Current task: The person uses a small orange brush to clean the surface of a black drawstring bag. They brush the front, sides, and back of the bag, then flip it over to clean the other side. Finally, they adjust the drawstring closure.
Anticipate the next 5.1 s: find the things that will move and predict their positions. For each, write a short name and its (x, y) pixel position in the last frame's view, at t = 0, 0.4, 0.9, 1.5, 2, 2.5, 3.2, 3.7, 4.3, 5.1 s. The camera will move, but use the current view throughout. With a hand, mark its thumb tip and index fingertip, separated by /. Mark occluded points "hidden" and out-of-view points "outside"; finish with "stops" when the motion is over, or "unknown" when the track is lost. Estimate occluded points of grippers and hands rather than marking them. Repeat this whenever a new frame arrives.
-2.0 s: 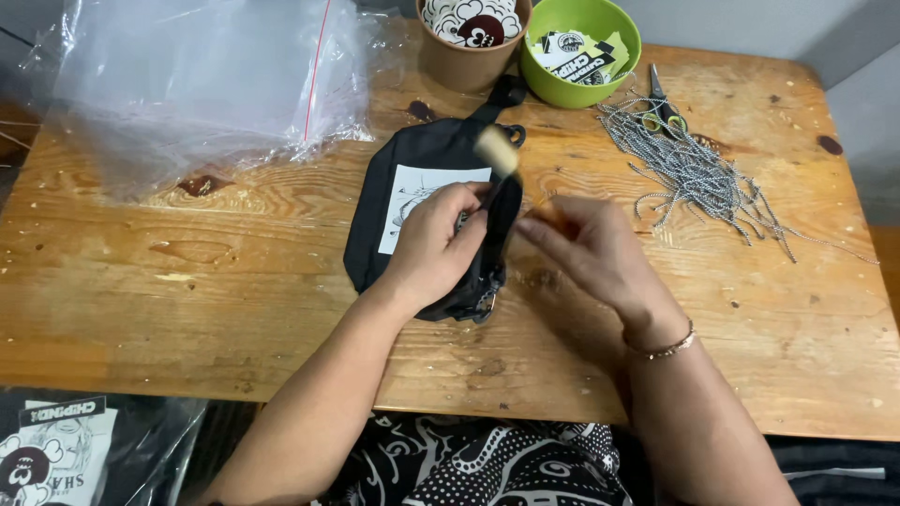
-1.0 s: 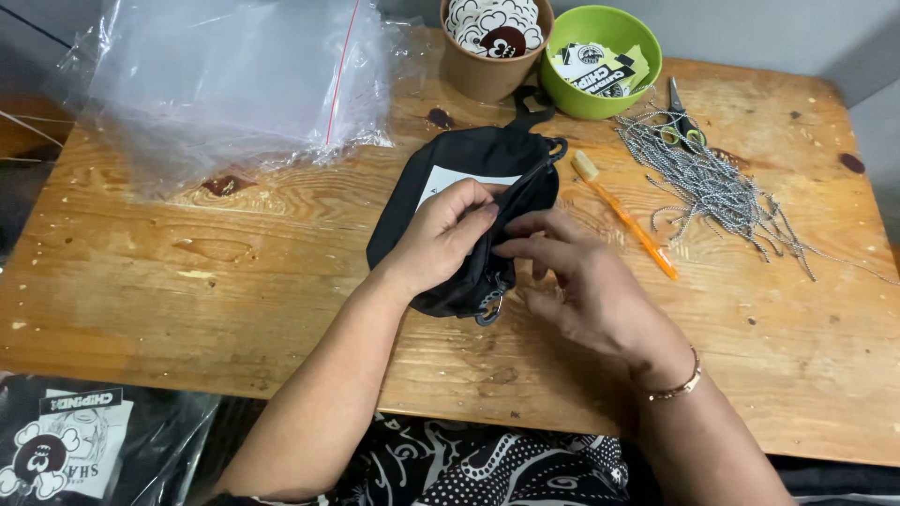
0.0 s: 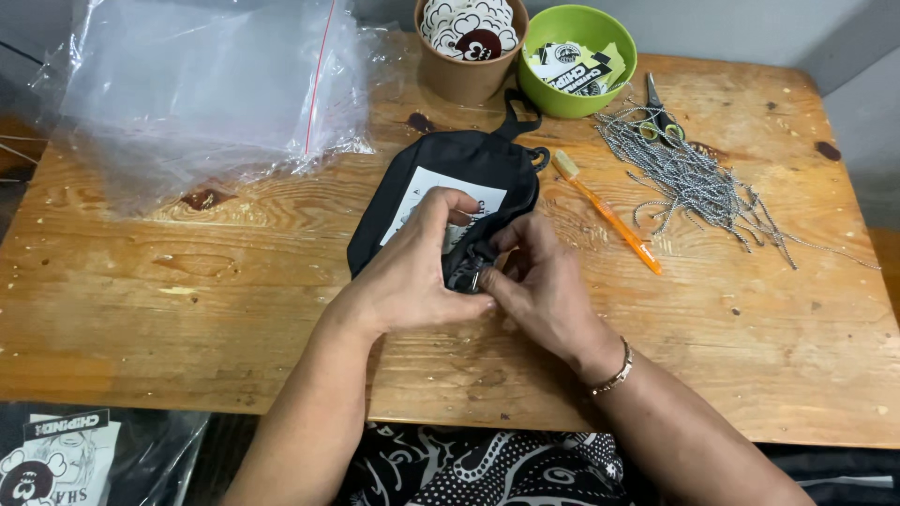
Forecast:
black pouch with white patch: (443, 214) (449, 209) (432, 200) (432, 198) (440, 191) (452, 191) (465, 189) (468, 188) (462, 188) (461, 179)
left hand: (495, 301)/(474, 202) (472, 275)/(470, 221) (460, 283)/(475, 225) (465, 313)/(475, 232) (462, 248)/(473, 208) (474, 252)/(460, 219) (473, 247)/(456, 219) (464, 244)/(459, 217) (459, 233)/(449, 226) (455, 237)/(446, 228)
right hand: (480, 272)/(501, 249) (465, 262)/(468, 247) (448, 285)/(464, 267) (468, 261)/(472, 252) (488, 229)/(497, 229) (485, 228)/(493, 238) (485, 231)/(489, 231) (482, 232)/(478, 214) (471, 236)/(474, 233) (491, 222)/(499, 220)

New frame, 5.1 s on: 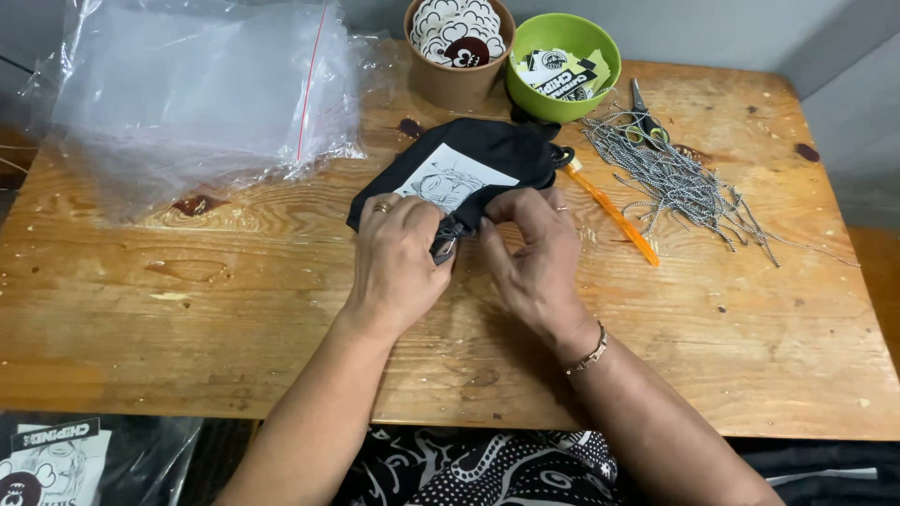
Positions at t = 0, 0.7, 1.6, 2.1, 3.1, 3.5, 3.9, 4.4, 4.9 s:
left hand: (447, 238)/(438, 229) (475, 271)/(461, 207) (472, 256)/(458, 222) (448, 245)/(456, 234) (422, 225)/(427, 214) (431, 231)/(444, 206) (429, 228)/(444, 218) (450, 256)/(459, 223) (447, 270)/(461, 216)
right hand: (482, 221)/(490, 220) (490, 231)/(497, 224) (465, 251)/(471, 245) (472, 248)/(454, 225) (477, 238)/(479, 235) (481, 241)/(472, 226) (469, 247)/(466, 238) (463, 245)/(465, 241) (484, 243)/(489, 239)

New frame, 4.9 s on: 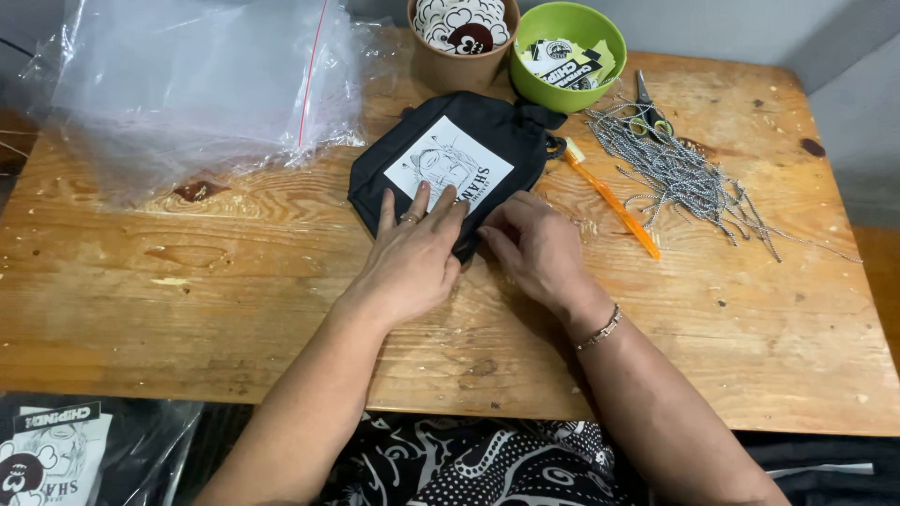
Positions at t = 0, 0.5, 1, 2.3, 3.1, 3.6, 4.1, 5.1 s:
black pouch with white patch: (447, 170) (452, 173) (453, 192) (465, 205) (466, 205) (466, 201) (465, 199) (476, 200)
orange toothbrush: (610, 198) (610, 198) (605, 194) (667, 220) (540, 177) (530, 175) (500, 182) (489, 190)
left hand: (447, 260)/(462, 205) (478, 262)/(468, 242) (478, 245)/(442, 192) (468, 261)/(420, 182) (468, 266)/(386, 155) (472, 266)/(385, 154) (472, 261)/(395, 161) (479, 260)/(415, 172)
right hand: (484, 233)/(490, 229) (489, 234)/(481, 225) (619, 199)/(629, 197) (723, 241)/(721, 262) (555, 190)/(563, 198) (550, 194)/(554, 191) (524, 212)/(523, 198) (506, 214)/(503, 199)

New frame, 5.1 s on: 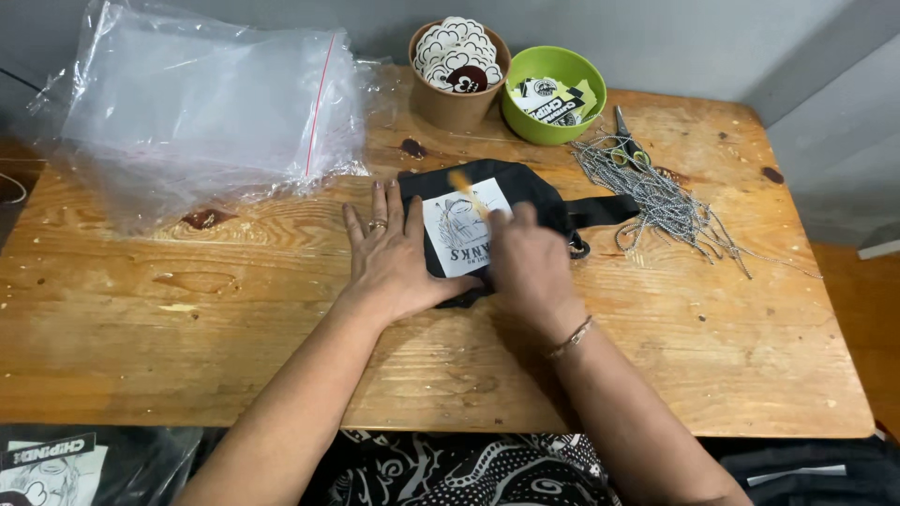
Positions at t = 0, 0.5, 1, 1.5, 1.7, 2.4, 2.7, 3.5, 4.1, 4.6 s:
black pouch with white patch: (475, 228) (473, 231) (472, 233) (458, 226) (448, 225) (460, 237) (457, 238) (485, 264) (492, 269) (483, 268)
orange toothbrush: (488, 218) (547, 221) (527, 265) (492, 301) (540, 253) (454, 237) (459, 223) (532, 206) (468, 245) (517, 237)
left hand: (480, 284)/(417, 201) (478, 287)/(416, 204) (476, 288)/(412, 204) (471, 285)/(394, 206) (470, 278)/(381, 214) (471, 284)/(414, 219) (471, 283)/(412, 222) (464, 251)/(433, 258) (474, 274)/(443, 255) (472, 271)/(437, 216)
right hand: (502, 240)/(499, 226) (556, 239)/(556, 234) (540, 297)/(524, 276) (507, 339)/(504, 321) (553, 279)/(556, 269) (476, 272)/(474, 242) (468, 257)/(466, 235) (540, 224)/(544, 216) (482, 268)/(478, 252) (540, 249)/(534, 235)

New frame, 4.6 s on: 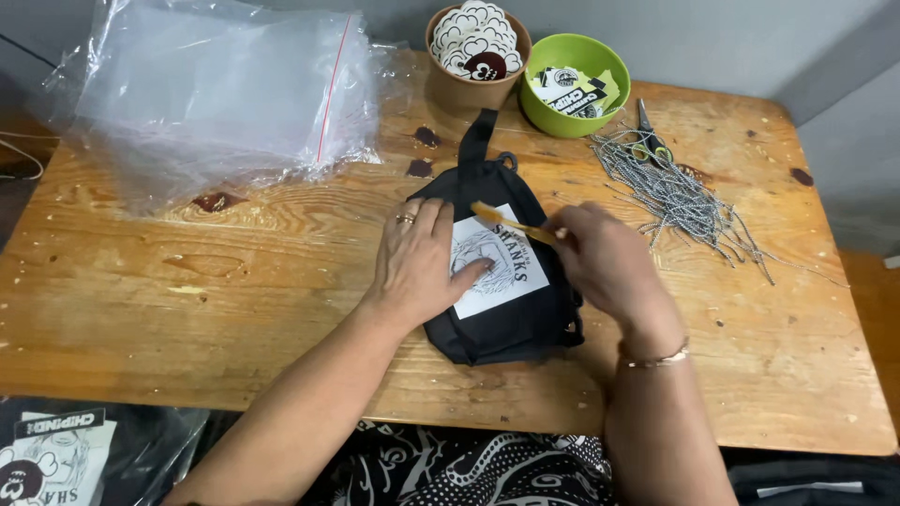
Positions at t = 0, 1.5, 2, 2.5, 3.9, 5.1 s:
orange toothbrush: (532, 232) (531, 214) (519, 204) (552, 195) (532, 217) (535, 224)
left hand: (483, 265)/(450, 208) (482, 266)/(469, 217) (482, 266)/(471, 216) (480, 270)/(475, 220) (486, 276)/(470, 203) (485, 277)/(475, 230)
right hand: (555, 245)/(549, 231) (552, 218)/(545, 209) (537, 213)/(527, 201) (568, 208)/(563, 199) (556, 226)/(542, 218) (551, 230)/(548, 220)

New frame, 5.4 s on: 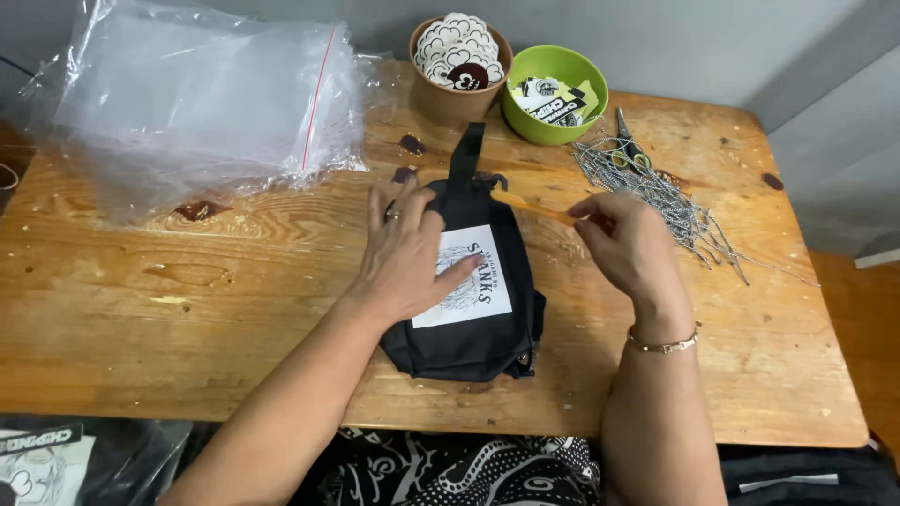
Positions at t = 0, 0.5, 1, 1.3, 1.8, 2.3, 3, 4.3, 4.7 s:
black pouch with white patch: (458, 280) (450, 279) (447, 279) (452, 267) (491, 280) (509, 245) (501, 252) (507, 196) (473, 208)
orange toothbrush: (554, 215) (550, 204) (533, 255) (537, 214) (509, 205) (512, 217) (567, 205) (664, 140) (548, 211)
left hand: (476, 261)/(443, 232) (489, 306)/(444, 210) (485, 305)/(444, 212) (493, 281)/(439, 204) (426, 202)/(389, 173) (474, 260)/(460, 232) (463, 269)/(439, 254) (431, 240)/(428, 231) (485, 258)/(463, 231)
right hand: (578, 228)/(572, 213) (566, 208)/(566, 203) (547, 251)/(547, 245) (522, 242)/(544, 228) (520, 230)/(517, 203) (527, 225)/(520, 216) (573, 213)/(575, 211) (603, 177)/(609, 165) (569, 218)/(567, 211)

